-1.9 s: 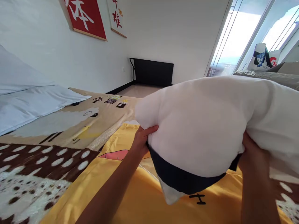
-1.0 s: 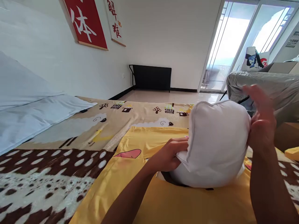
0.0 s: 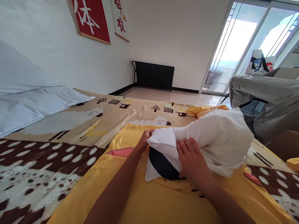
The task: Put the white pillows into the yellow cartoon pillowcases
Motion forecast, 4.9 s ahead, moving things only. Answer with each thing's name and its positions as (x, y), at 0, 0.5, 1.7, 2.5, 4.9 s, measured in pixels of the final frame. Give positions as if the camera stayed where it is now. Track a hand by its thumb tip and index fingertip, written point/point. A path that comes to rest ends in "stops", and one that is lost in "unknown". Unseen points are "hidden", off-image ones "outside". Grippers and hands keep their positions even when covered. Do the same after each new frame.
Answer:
white pillow with a dark band: (206, 144) (205, 143) (213, 149) (216, 144) (217, 157)
left hand: (159, 135)/(160, 133) (156, 124)/(162, 125) (160, 169)/(169, 156) (176, 135)/(175, 134) unknown
right hand: (181, 170)/(177, 145) (180, 152)/(175, 146) (182, 172)/(176, 153) (191, 143)/(187, 136) (186, 155)/(179, 150)

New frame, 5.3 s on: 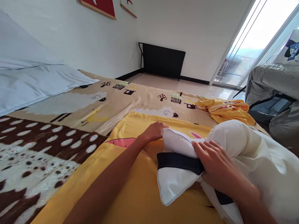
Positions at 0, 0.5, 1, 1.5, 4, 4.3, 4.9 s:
white pillow with a dark band: (238, 165) (237, 175) (239, 177) (242, 179) (249, 170) (253, 171) (246, 172)
yellow cartoon pillowcase: (145, 190) (131, 193) (126, 202) (124, 199) outside outside outside
left hand: (166, 135)/(164, 136) (169, 133)/(162, 135) (170, 133)/(161, 134) (168, 134)/(163, 137) (183, 131)/(179, 133) (164, 145)/(166, 137) (150, 139)/(146, 140)
right hand: (207, 166)/(193, 155) (203, 172)/(187, 157) (195, 171)/(186, 161) (192, 171)/(183, 160) (191, 145)/(184, 138) (193, 147)/(186, 140) (186, 145)/(178, 135)

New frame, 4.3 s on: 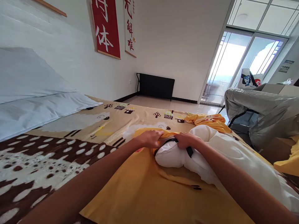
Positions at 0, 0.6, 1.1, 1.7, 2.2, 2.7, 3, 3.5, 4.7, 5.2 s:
white pillow with a dark band: (217, 156) (212, 155) (213, 156) (216, 157) (214, 157) (218, 160) (218, 162) (211, 169) hidden (213, 170)
yellow cartoon pillowcase: (161, 187) (152, 188) (152, 191) (155, 192) (153, 191) (157, 190) (153, 181) (147, 184) (146, 189) (144, 184)
left hand: (160, 145)/(161, 140) (150, 139)/(148, 139) (160, 140)/(158, 139) (159, 133)/(160, 134) (145, 145)/(148, 142) (162, 136)/(161, 134) (167, 120)/(164, 125) (171, 132)/(167, 136) (189, 134)/(189, 133) (159, 134)/(159, 135)
right hand: (180, 145)/(176, 143) (175, 143)/(170, 139) (174, 144)/(170, 140) (174, 144)/(169, 138) (174, 141)/(169, 136) (172, 146)/(170, 143) (162, 147)/(163, 147) (171, 149)/(170, 141) unknown

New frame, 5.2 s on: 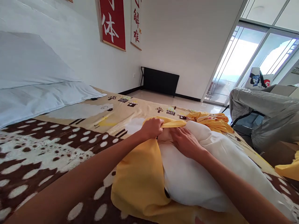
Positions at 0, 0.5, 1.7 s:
yellow cartoon pillowcase: (143, 174) (145, 176) (151, 179)
left hand: (160, 127)/(160, 129) (173, 141)/(171, 143) (196, 135)/(198, 133)
right hand: (173, 138)/(169, 131) (170, 140)/(168, 136) (196, 139)/(194, 137)

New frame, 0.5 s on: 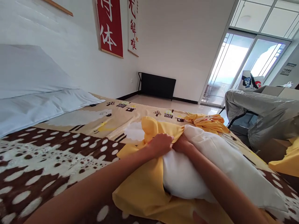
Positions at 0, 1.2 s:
yellow cartoon pillowcase: (145, 177) (151, 180)
left hand: (170, 143)/(169, 145) (192, 136)/(194, 135)
right hand: (169, 142)/(166, 138) (193, 140)/(191, 138)

